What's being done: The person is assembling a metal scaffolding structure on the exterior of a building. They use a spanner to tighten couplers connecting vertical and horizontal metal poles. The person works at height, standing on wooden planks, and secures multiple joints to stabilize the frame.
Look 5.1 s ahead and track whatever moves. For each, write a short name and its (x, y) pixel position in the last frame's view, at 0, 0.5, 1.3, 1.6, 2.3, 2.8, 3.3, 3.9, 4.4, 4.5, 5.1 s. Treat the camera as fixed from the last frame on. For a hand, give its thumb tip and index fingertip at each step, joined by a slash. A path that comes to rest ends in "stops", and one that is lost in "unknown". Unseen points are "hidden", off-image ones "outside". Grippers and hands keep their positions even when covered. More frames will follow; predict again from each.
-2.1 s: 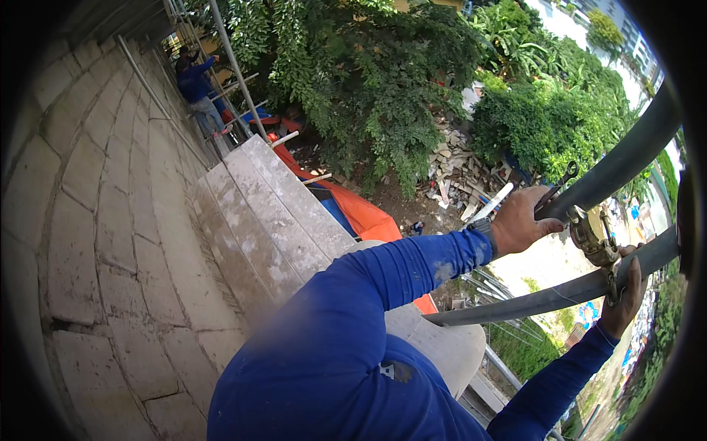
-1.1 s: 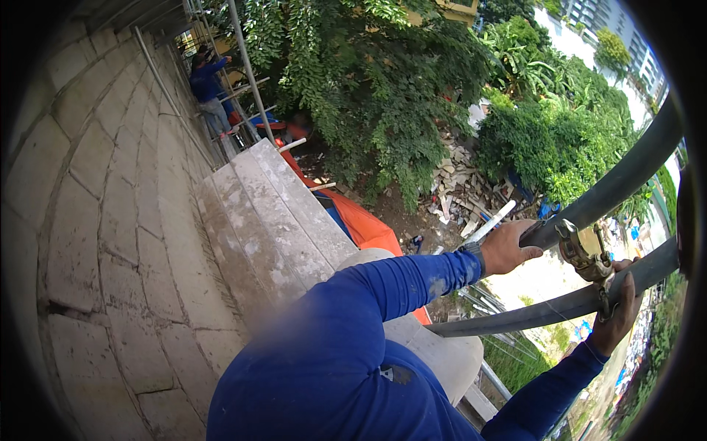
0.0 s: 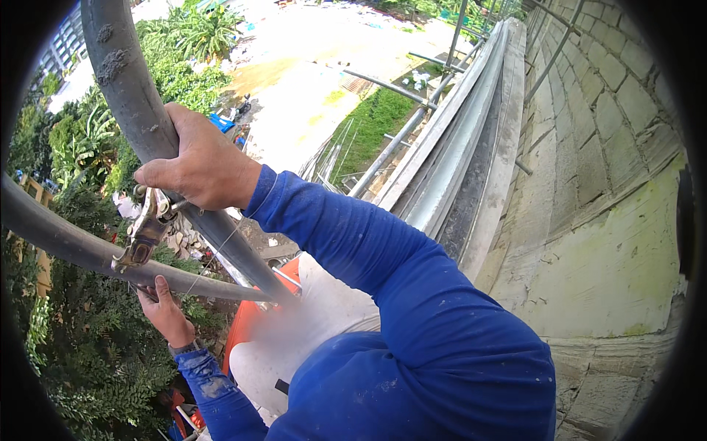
metal ring spanner: (147, 291) (156, 318) (185, 332) (191, 316) hidden hidden hidden hidden (246, 314) (241, 303) (266, 326)
steel scaffold pole with brass couplers: (155, 138) (166, 122) (165, 152) (161, 149) (204, 181) (222, 169) (230, 182) (286, 163) (276, 145) (290, 143) (336, 118)
thin tie wire: (219, 248) (248, 227) (214, 250) (210, 243) hidden hidden hidden (328, 245) (305, 271) (306, 265) (359, 206)
left hand: (157, 277)/(149, 274) (173, 320)/(191, 310) (196, 332)/(200, 327) (219, 316)/(209, 296) (272, 277)/(251, 256) (274, 280)/(257, 261) (278, 286)/(250, 259) (292, 291)/(276, 281) (259, 316)/(252, 303) (254, 308)/(247, 296) (277, 340)/(266, 322)
right hand: (140, 182)/(149, 140) (155, 161)/(168, 121) (149, 158)/(155, 144) (148, 163)/(153, 146) (219, 261)/(209, 208) (252, 286)/(237, 226) (230, 267)/(223, 235) (247, 239)/(252, 227) (270, 216)/(278, 196) (277, 206)/(286, 192) (300, 159)/(313, 150)

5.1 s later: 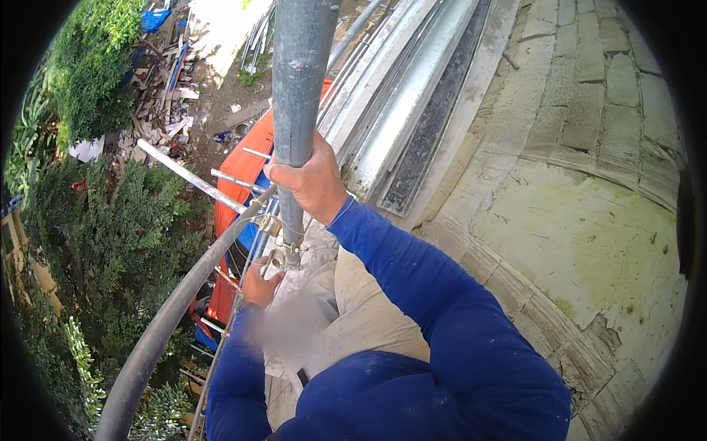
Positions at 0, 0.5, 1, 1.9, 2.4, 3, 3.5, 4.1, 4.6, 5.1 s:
metal ring spanner: (268, 265) hidden hidden hidden hidden hidden (421, 247) (409, 243) (398, 239) (361, 211)
steel scaffold pole with brass couplers: (298, 94) (414, 65) (486, 88) (459, 105) (469, 105) (486, 95) (483, 101) (468, 112) (460, 101) (464, 89)
thin tie wire: (340, 215) hidden hidden hidden hidden hidden (413, 228) (402, 229) (383, 215) (406, 226)
left hand: (281, 275)/(266, 259) (301, 283)/(288, 256) (326, 253)/(317, 232) (355, 234)/(349, 217) (380, 224)/(366, 208) (411, 184)/(407, 168) (412, 249)/(429, 242) (401, 245)/(415, 238) (397, 243)/(403, 237) (368, 221)/(370, 230)
right hand: (268, 168)/(278, 143) (351, 121)/(357, 110) (432, 119)/(434, 119) (397, 139)/(407, 133) (391, 210)/(379, 210) (384, 200)/(384, 196) (420, 179)/(415, 177) (409, 182)/(406, 181) (385, 188)/(393, 185) (425, 196)/(423, 195)

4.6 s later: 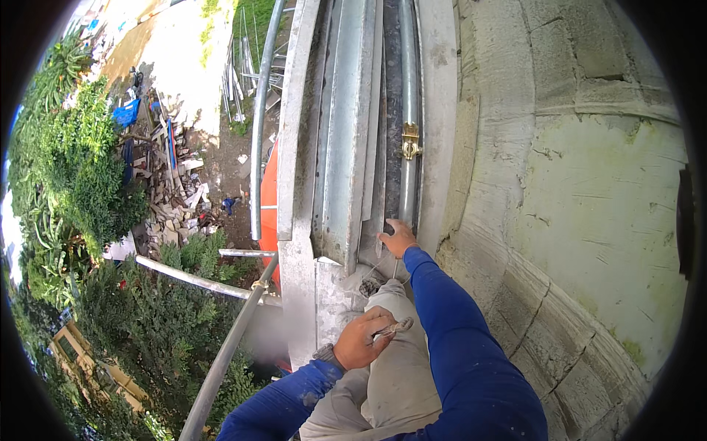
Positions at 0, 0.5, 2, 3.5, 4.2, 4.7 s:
metal ring spanner: (390, 330) (313, 333) (279, 414) outside outside outside
steel scaffold pole with brass couplers: (410, 88) (381, 77) (381, 77) (381, 77) (381, 77) hidden
thin tie wire: (389, 265) (413, 283) (289, 400) outside outside outside
left hand: (390, 336)/(396, 326) (324, 346)/(335, 349) (286, 431)/(293, 422) outside outside outside
right hand: (379, 233)/(391, 220) (424, 237)/(424, 232) (301, 403)/(303, 389) outside/(264, 438) outside outside

